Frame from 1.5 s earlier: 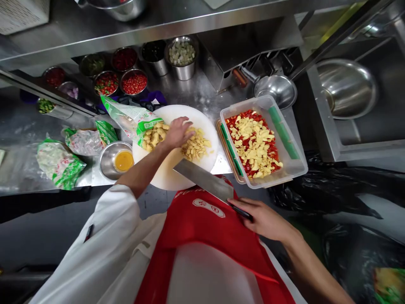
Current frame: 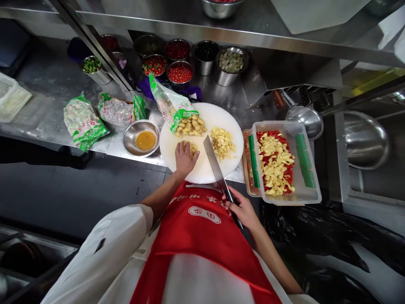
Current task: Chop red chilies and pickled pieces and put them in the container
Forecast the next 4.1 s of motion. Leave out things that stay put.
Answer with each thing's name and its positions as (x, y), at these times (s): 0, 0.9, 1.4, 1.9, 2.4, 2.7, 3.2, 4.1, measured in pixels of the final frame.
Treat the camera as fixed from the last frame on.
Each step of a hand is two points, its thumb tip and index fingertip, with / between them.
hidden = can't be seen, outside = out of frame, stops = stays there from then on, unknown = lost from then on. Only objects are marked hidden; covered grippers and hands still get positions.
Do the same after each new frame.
steel cleaver with black handle: (216, 167) (217, 167) (214, 161) (207, 159) (209, 164) (208, 163) (201, 153) (201, 156)
pickled ginger piece: (192, 149) (202, 157) (203, 156) (201, 154) stops
left hand: (197, 151)/(189, 142) (200, 163)/(200, 157) (203, 162)/(203, 161) (203, 162)/(203, 160) (202, 162)/(203, 160) stops
right hand: (225, 201)/(223, 185) (233, 194)/(226, 185) (230, 191)/(224, 181) (224, 188)/(219, 179) (225, 189)/(219, 181) (224, 187)/(218, 179) (219, 179)/(214, 173) (218, 180)/(214, 175)

